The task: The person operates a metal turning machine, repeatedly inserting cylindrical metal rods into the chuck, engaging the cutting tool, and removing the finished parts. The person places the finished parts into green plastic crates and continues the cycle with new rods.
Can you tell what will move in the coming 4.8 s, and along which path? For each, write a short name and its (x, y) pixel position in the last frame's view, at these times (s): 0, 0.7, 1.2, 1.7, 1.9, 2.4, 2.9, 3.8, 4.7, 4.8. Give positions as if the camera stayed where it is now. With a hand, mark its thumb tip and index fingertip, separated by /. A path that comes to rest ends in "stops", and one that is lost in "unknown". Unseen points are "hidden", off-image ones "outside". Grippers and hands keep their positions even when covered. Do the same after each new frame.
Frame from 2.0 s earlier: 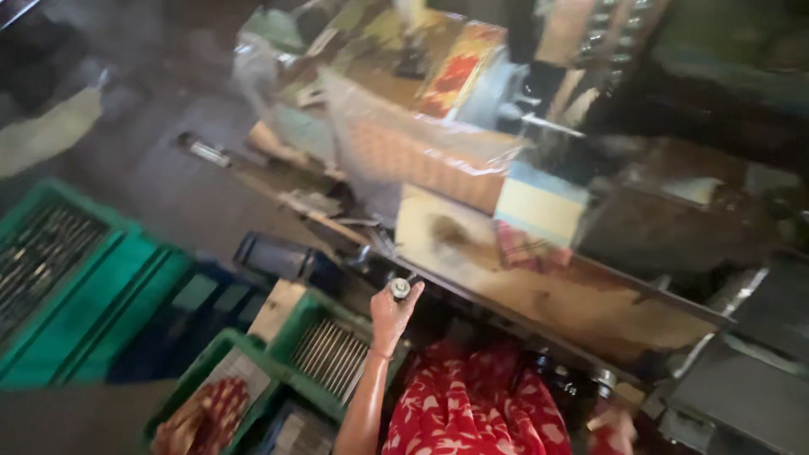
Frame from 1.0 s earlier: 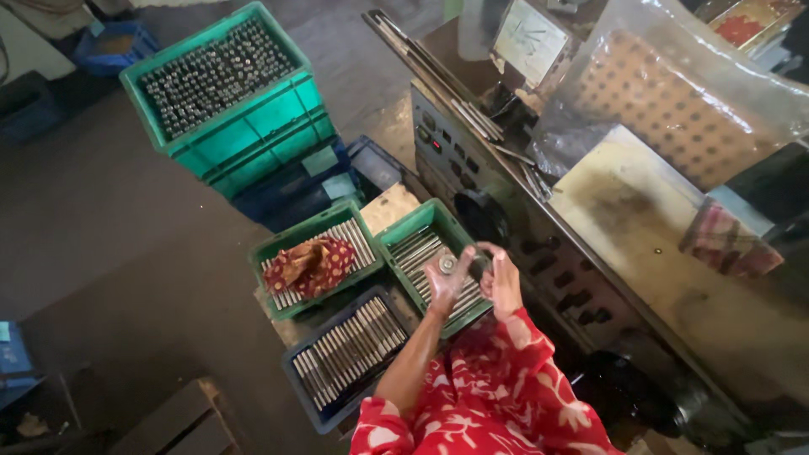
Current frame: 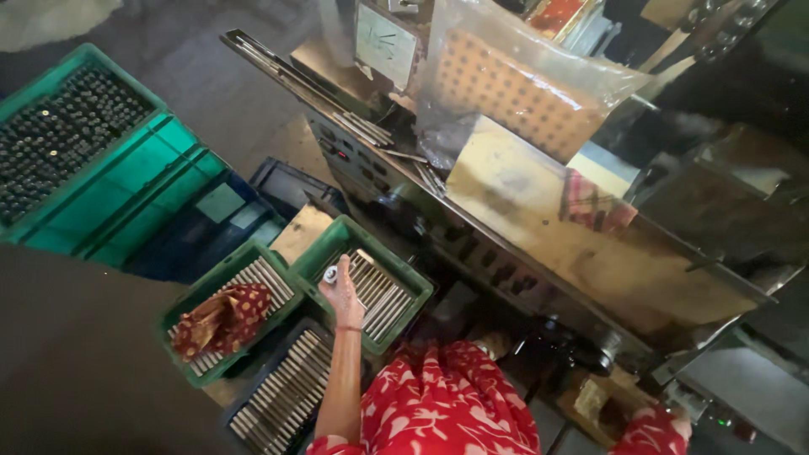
steel rod: (331, 274) (367, 271) (365, 287) (370, 291) (380, 304) (386, 316) hidden hidden hidden hidden
steel rod: hidden hidden hidden hidden hidden hidden hidden (318, 358) (448, 356) (451, 352)
metal ring clamp with T-screw: (331, 273) (367, 270) (366, 285) (371, 288) (373, 284) (450, 271) (506, 331) (478, 339) (465, 352) (467, 348)
left hand: (341, 256)/(337, 264) (384, 257)/(383, 272) (380, 272)/(382, 287) (388, 275)/(387, 292) (385, 275)/(390, 286) (390, 308)/(391, 306) (373, 315)/(375, 313) (319, 327)/(308, 322) (465, 374)/(474, 346) (474, 367)/(476, 344)
right hand: (675, 415)/(660, 417) (490, 294)/(483, 295) (404, 277)/(394, 281) (403, 281)/(398, 280) (396, 285)/(398, 279) (475, 285)/(473, 276) (528, 348)/(527, 342) (498, 354)/(496, 347) (491, 342)/(487, 370) (496, 335)/(486, 365)

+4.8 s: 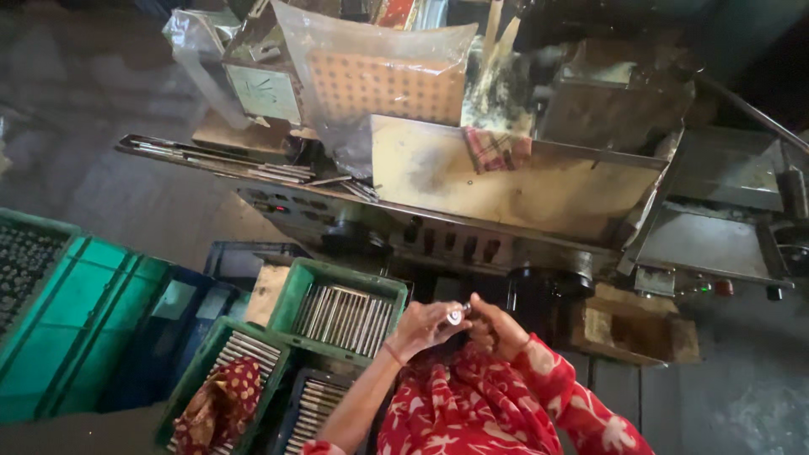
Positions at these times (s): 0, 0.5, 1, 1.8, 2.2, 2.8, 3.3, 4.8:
steel rod: (441, 322) (434, 321) (447, 307) (439, 318) (427, 331) (359, 363) (400, 330) (460, 198)
metal ring clamp with T-screw: (455, 315) (443, 285) (452, 295) (444, 284) (432, 292) (347, 348) (391, 310) (476, 161)
left hand: (466, 327)/(459, 305) (465, 285)/(456, 284) (477, 295)/(464, 287) (467, 282)/(458, 283) (445, 290)/(443, 294) (331, 326)/(337, 345) (377, 287)/(381, 308) (489, 165)/(484, 166)
right hand: (478, 294)/(480, 323) (472, 295)/(474, 289) (476, 310)/(477, 296) (477, 312)/(485, 324) (455, 311)/(465, 318) (515, 322)/(516, 329) (499, 303)/(501, 315) (683, 177)/(682, 178)

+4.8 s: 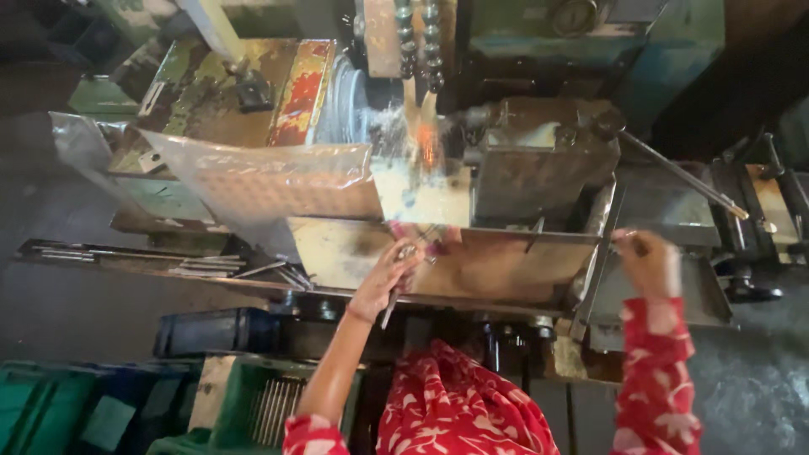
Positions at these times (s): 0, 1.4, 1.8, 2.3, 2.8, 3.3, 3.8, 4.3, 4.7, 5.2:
steel rod: (393, 296) (430, 161) (432, 164) (425, 154) (429, 117) (419, 136) (410, 126) (413, 124) (414, 125) (406, 115)
steel rod: hidden hidden hidden (418, 128) (445, 115) (431, 133) (408, 131) (407, 129) (405, 132) (394, 185)
metal ring clamp with T-screw: (406, 253) hidden hidden hidden (400, 110) (394, 127) (387, 121) (389, 120) (387, 122) (388, 114)
metal ring clamp with T-screw: hidden hidden hidden (389, 121) (425, 106) (406, 123) (381, 130) (381, 130) (379, 131) (393, 179)
long metal tailstock lever: (681, 172) (666, 175) (667, 176) (663, 181) (671, 174) (672, 172) (672, 173) (666, 180) (681, 179) (681, 179)
left hand: (420, 257)/(416, 255) (416, 118)/(417, 114) (414, 120)/(416, 118) (413, 114)/(406, 111) (430, 99)/(416, 99) (422, 112)/(408, 114) (409, 115)/(387, 115) (407, 113)/(386, 114) (402, 111)/(386, 117) (411, 192)/(404, 184)
right hand: (621, 237)/(621, 236) (733, 194)/(729, 204) (735, 194)/(732, 208) (729, 203)/(726, 228) (740, 189)/(738, 201) (742, 186)/(740, 201) (744, 184)/(738, 197) (727, 205)/(724, 227) (733, 226)/(733, 232) (618, 339)/(611, 332)

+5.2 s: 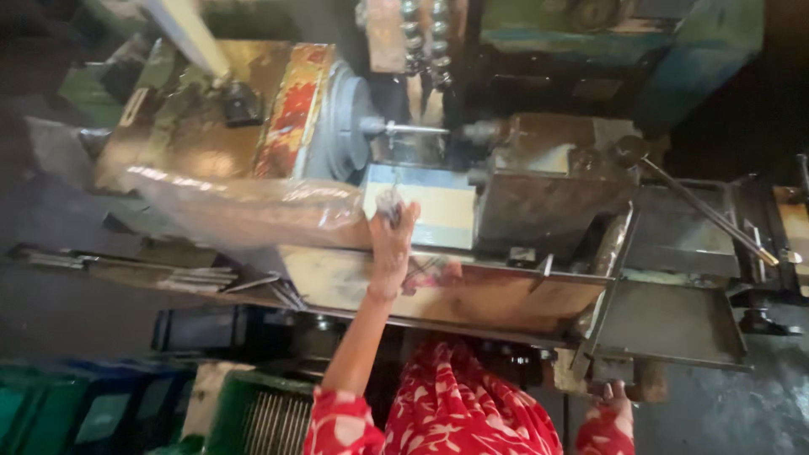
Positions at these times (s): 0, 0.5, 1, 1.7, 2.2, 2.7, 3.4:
steel rod: (392, 210) (302, 377) (261, 440) outside outside outside hidden
metal ring clamp with T-screw: (391, 203) (302, 376) (265, 433) outside (269, 452) outside (411, 406)
left hand: (409, 219)/(402, 208) (318, 366)/(306, 375) (271, 414)/(276, 439) (256, 433)/(266, 454) (271, 432)/(288, 441) (261, 454)/outside (314, 437)/(311, 431)
right hand: (624, 369)/(617, 360) (444, 343)/(441, 345) (305, 397)/(304, 409) (278, 423)/(275, 425) (288, 420)/(287, 424) (288, 441)/(289, 433) (430, 411)/(432, 401)

